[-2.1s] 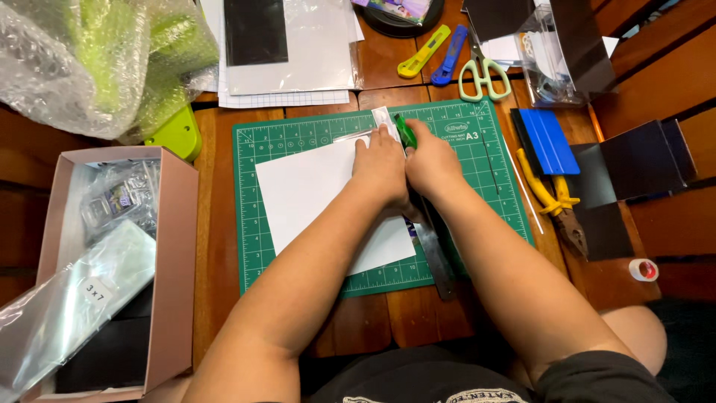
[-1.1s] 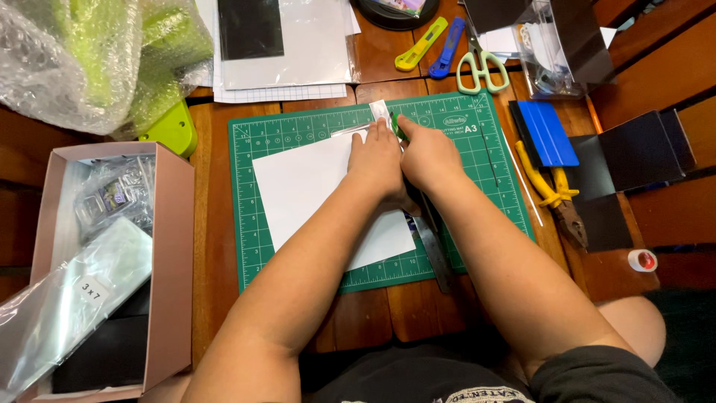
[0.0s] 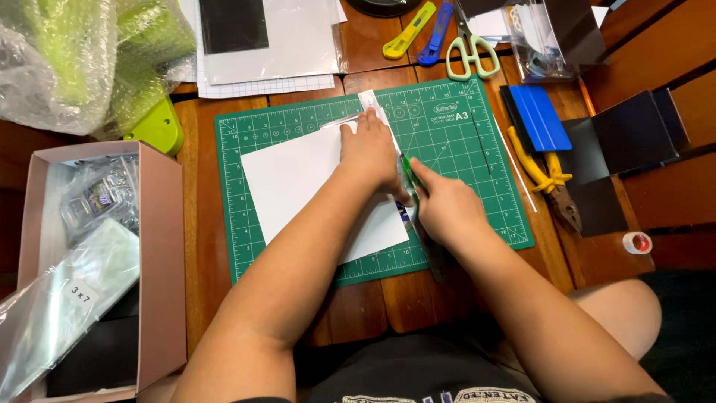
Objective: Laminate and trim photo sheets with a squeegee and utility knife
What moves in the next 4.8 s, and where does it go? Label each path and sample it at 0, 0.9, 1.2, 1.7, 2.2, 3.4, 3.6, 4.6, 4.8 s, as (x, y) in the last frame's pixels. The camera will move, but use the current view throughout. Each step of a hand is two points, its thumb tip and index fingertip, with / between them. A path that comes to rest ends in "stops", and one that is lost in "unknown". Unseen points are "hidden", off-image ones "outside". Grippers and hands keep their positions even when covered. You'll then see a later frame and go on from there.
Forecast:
green utility knife: (411, 175) (440, 239) (441, 244) (444, 171) (390, 117) (394, 137) (400, 150) (435, 230) (439, 240)
left hand: (401, 189)/(381, 122) (417, 210)/(381, 124) (414, 209)/(380, 116) (404, 201)/(380, 124) (396, 189)/(380, 120) (395, 182)/(379, 118) (394, 187)/(378, 120) (417, 210)/(380, 122) (417, 209)/(380, 122)
right hand: (422, 191)/(413, 165) (453, 262)/(442, 228) (451, 270)/(445, 232) (452, 197)/(444, 160) (396, 130)/(393, 106) (401, 144)/(393, 123) (406, 156)/(398, 135) (449, 256)/(438, 222) (453, 263)/(442, 230)

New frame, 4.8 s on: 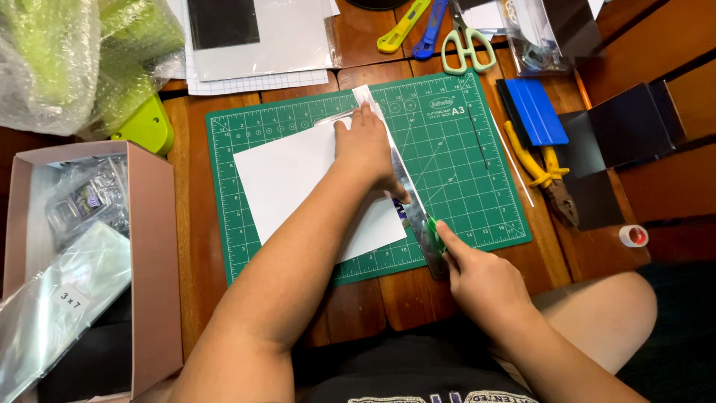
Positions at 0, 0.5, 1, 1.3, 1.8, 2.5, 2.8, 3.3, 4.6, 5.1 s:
green utility knife: (436, 236) (441, 240) (391, 116) (383, 114) (380, 112) (401, 162) (421, 202) (466, 230) (497, 125) (440, 212)
left hand: (414, 206)/(375, 118) (410, 205)/(374, 111) (393, 188)/(373, 116) (390, 186)/(374, 114) (386, 178)/(374, 113) (395, 188)/(373, 115) (410, 207)/(372, 116) (410, 205)/(373, 112) (402, 200)/(373, 115) (415, 197)/(362, 128)
right hand: (451, 260)/(439, 227) (453, 265)/(445, 229) (401, 135)/(396, 107) (391, 129)/(386, 103) (386, 124)/(381, 103) (411, 170)/(400, 146) (432, 218)/(422, 191) (469, 253)/(469, 213) (485, 148)/(494, 148) (426, 246)/(443, 211)

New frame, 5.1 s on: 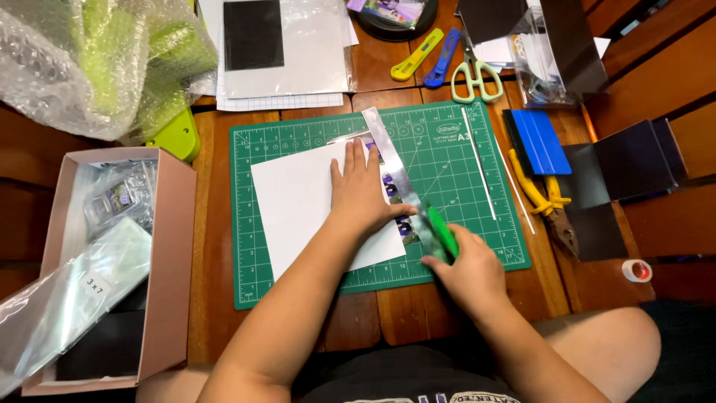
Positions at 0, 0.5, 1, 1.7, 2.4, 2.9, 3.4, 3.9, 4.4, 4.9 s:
green utility knife: (443, 232) (490, 217) (489, 217) (486, 217) (436, 229) (435, 247) (428, 252) (423, 254) stops
steel ruler: (404, 188) (465, 175) (467, 176) (464, 171) (399, 195) (397, 193) stops
white sheet with photo strip along one edge: (324, 210) (335, 210) (323, 212) (301, 187) (293, 185) (289, 184) (291, 182) stops
left hand: (418, 216)/(373, 148) (414, 167)/(380, 127) (409, 180)/(407, 152) (390, 214)/(403, 180) (392, 188)/(382, 158) (394, 194)/(378, 165) stops
right hand: (427, 264)/(447, 231) (461, 239)/(470, 237) (460, 238)/(469, 236) (464, 232)/(468, 231) (424, 251)/(427, 224) (429, 271)/(431, 237) (424, 274)/(426, 239) stops

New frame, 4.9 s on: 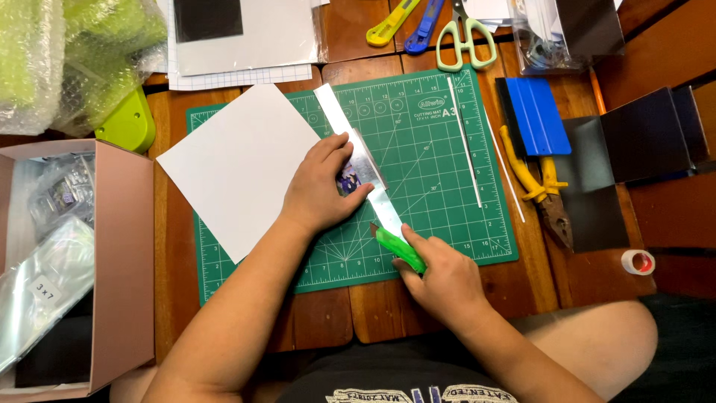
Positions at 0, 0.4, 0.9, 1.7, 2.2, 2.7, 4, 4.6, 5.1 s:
green utility knife: (399, 249) (399, 248) (402, 247) (384, 146) (360, 146) (358, 151) (396, 216) (375, 157) (357, 149)
left hand: (370, 188)/(350, 147) (369, 187)/(350, 147) (369, 187)/(350, 146) (370, 194)/(348, 147) (366, 186)/(349, 145) (355, 167)/(349, 142) (374, 187)/(355, 157) (367, 192)/(345, 152) (361, 179)/(349, 149)
right hand: (400, 266)/(403, 232) (400, 265)/(404, 231) (400, 265)/(403, 231) (393, 169)/(387, 135) (368, 166)/(358, 132) (365, 162)/(359, 134) (406, 233)/(392, 199) (387, 179)/(381, 144) (362, 167)/(357, 135)

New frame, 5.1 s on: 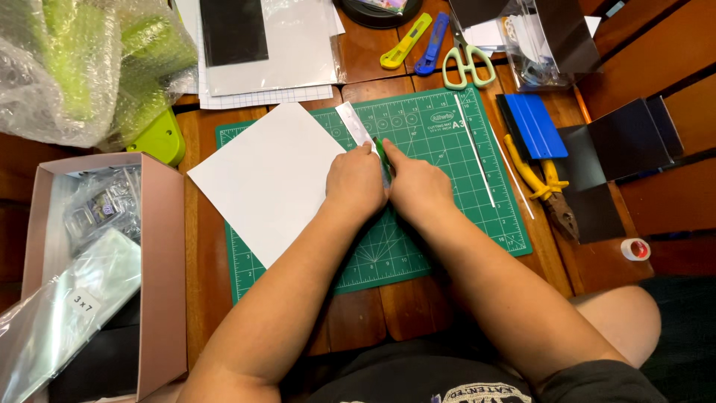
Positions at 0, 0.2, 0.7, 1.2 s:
green utility knife: (384, 157) (383, 157) (391, 170) (418, 210)
left hand: (383, 187)/(369, 160) (384, 186)/(370, 160) (387, 186)/(372, 163) (395, 196)/(373, 164)
right hand: (391, 173)/(382, 145) (392, 170)/(382, 146) (403, 179)/(391, 156) (431, 225)/(415, 197)

